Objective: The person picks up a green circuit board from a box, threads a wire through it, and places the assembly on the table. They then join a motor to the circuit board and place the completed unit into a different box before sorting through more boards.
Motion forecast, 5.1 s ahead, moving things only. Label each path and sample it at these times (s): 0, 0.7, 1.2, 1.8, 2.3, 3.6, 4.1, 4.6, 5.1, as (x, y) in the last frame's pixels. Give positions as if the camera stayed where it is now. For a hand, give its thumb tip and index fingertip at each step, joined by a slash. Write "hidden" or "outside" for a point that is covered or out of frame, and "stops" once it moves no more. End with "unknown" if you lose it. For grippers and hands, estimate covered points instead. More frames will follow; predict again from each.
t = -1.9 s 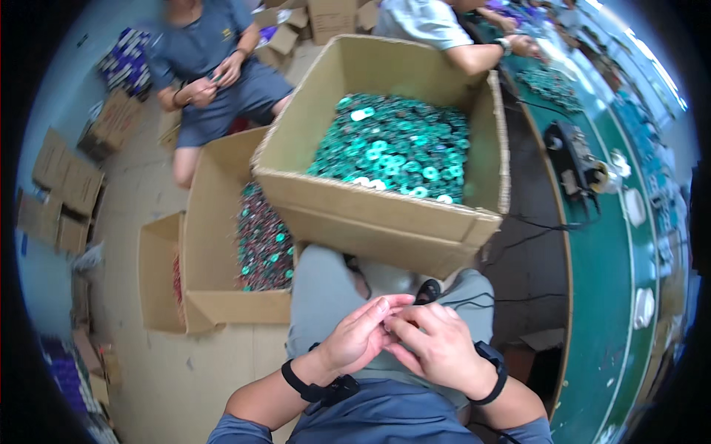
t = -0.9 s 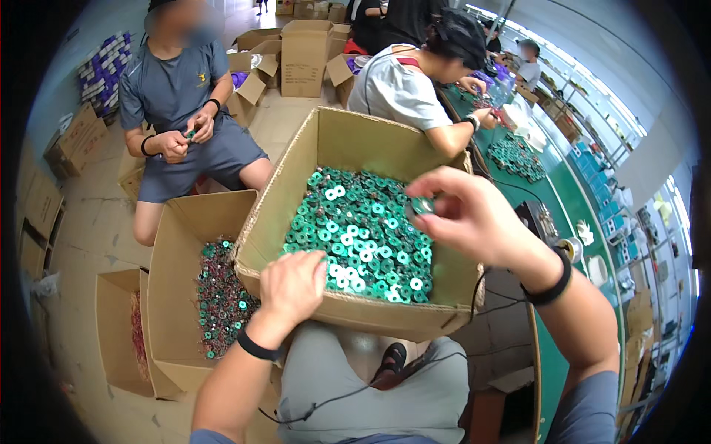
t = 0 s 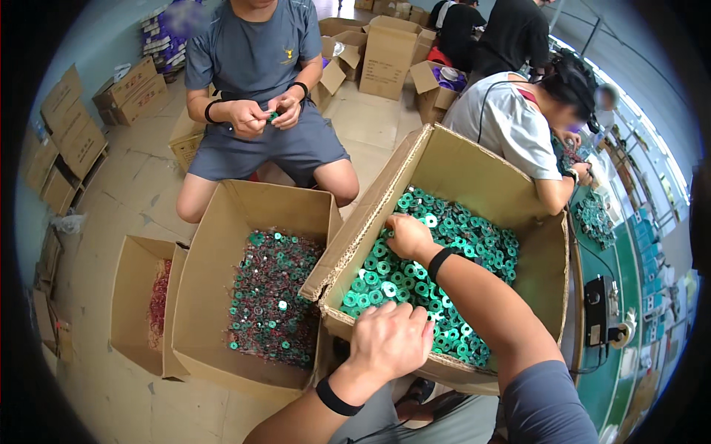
left hand: (430, 325)/(416, 328) (426, 321)/(411, 326) (414, 310)/(398, 313) (403, 301)/(387, 300) (491, 299)/(485, 290) (537, 385)/(516, 336) (499, 373)/(475, 310) (567, 368)/(537, 340) (588, 379)/(553, 376)
right hand: (391, 239)/(387, 228) (430, 231)/(422, 214) (651, 280)/(654, 262) unknown

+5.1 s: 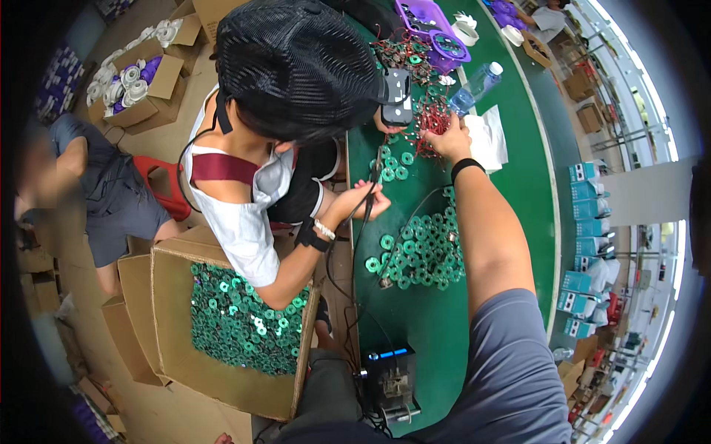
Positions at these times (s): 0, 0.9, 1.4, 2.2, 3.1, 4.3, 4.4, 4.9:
bundle of red wires: (433, 120) (447, 129) (523, 149) outside (112, 403) hidden hidden hidden
left hand: outside/(225, 436) outside/(224, 434) (218, 434)/(211, 419) outside/(227, 443) outside (161, 426)/(157, 416) (165, 426)/(160, 415) outside/(193, 436)
right hand: (420, 135)/(451, 111) (454, 143)/(461, 128) (521, 169)/(532, 152) outside (118, 411)/(113, 402) unknown

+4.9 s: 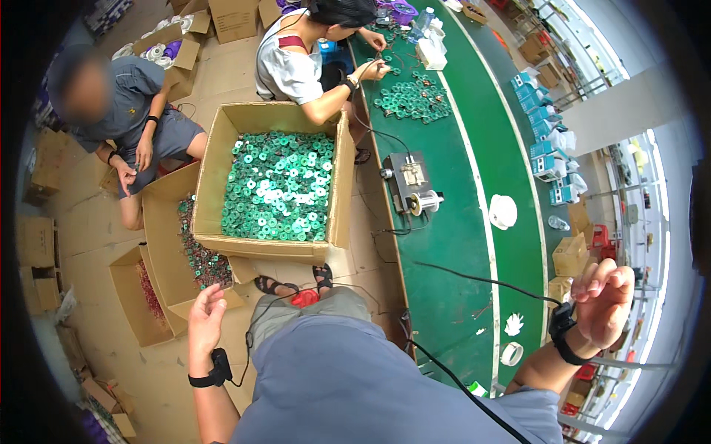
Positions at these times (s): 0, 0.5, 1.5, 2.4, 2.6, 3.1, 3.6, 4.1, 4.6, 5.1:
left hand: (222, 302)/(217, 285) (229, 263)/(229, 248) (287, 238)/(273, 235) (284, 232)/(275, 229) (255, 211)/(250, 205) (195, 254)/(194, 251) (232, 265)/(232, 268) (261, 257)/(259, 263) (243, 255)/(244, 257) (237, 247)/(234, 249)
right hand: (613, 316)/(611, 272) (468, 273)/(467, 261) (436, 259)/(452, 248) (399, 275)/(406, 252) (356, 266)/(356, 242) (334, 274)/(338, 246) (291, 246)/(288, 226) (292, 251)/(290, 230) (295, 255)/(300, 230) (312, 260)/(321, 236)

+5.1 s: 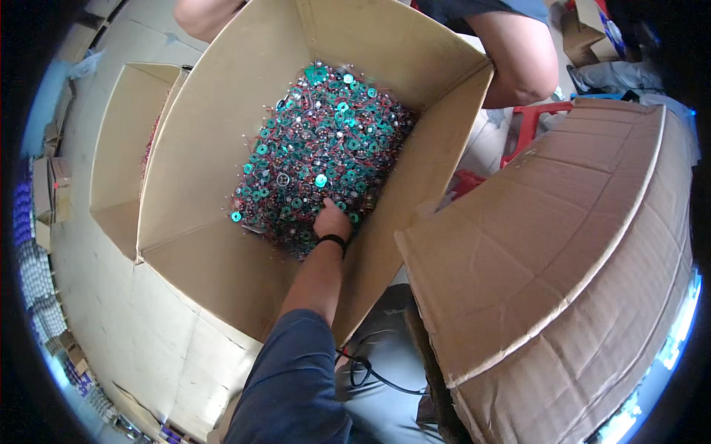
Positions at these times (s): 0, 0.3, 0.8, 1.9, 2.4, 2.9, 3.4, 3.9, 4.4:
bunch of small motors with red wires: hidden hidden hidden (250, 315) hidden outside outside stops
left hand: (335, 214)/(326, 209) (334, 200)/(329, 193) (339, 203)/(337, 207) (241, 306)/(237, 282) unknown

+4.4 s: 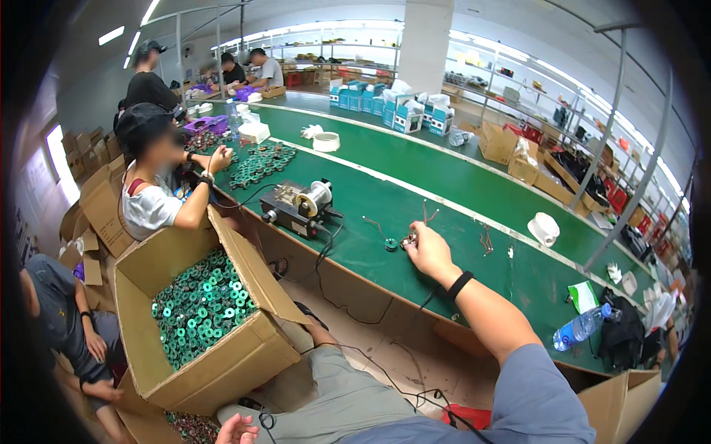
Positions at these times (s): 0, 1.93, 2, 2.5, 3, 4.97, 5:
round green motor board with red wire: (411, 238) (460, 189) (458, 190) (467, 166) (439, 321) (335, 370) (336, 371)
left hand: (247, 432)/(237, 414) (379, 71)/(367, 84) (366, 91)/(355, 104) (398, 70)/(396, 87) unknown
right hand: (409, 246)/(414, 229) (460, 198)/(473, 165) (455, 200)/(467, 167) (466, 176)/(484, 143) (440, 342)/(463, 289) (357, 363)/(362, 362) (357, 363)/(362, 361)

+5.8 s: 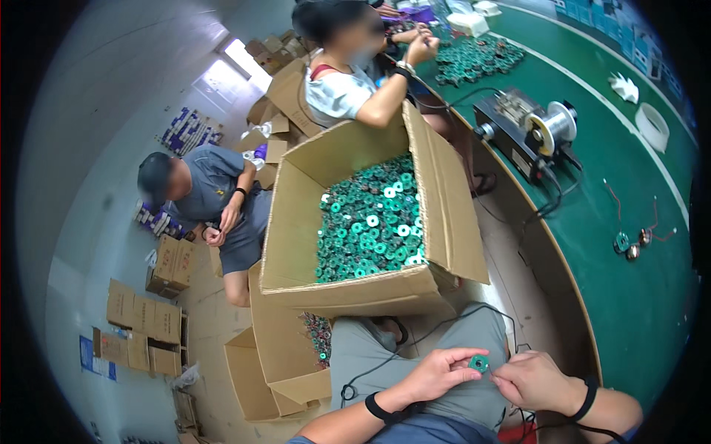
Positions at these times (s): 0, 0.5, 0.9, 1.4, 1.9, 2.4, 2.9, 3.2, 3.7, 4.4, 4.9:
round green motor board with red wire: (479, 363) (478, 360) (483, 366) (480, 365) (480, 367) (480, 367) (478, 364) (476, 366) (467, 371) (453, 366) (454, 359)
left hand: (477, 374)/(487, 353) (477, 373)/(486, 350) (480, 375)/(490, 351) (477, 376)/(488, 353) (477, 378)/(488, 354) (477, 377)/(488, 354) (477, 375)/(486, 352) (474, 379)/(484, 357) (464, 383)/(473, 361) (448, 375)/(458, 356) (448, 360)/(455, 347)
right hand: (494, 385)/(499, 383) (500, 375)/(501, 376) (501, 378)/(501, 380) (500, 379)/(504, 381) (500, 376)/(507, 379) (500, 382)/(499, 383) (495, 383)/(500, 383) (498, 377)/(501, 375) (493, 383)/(499, 379) (481, 381)/(492, 378) (481, 374)/(488, 373)

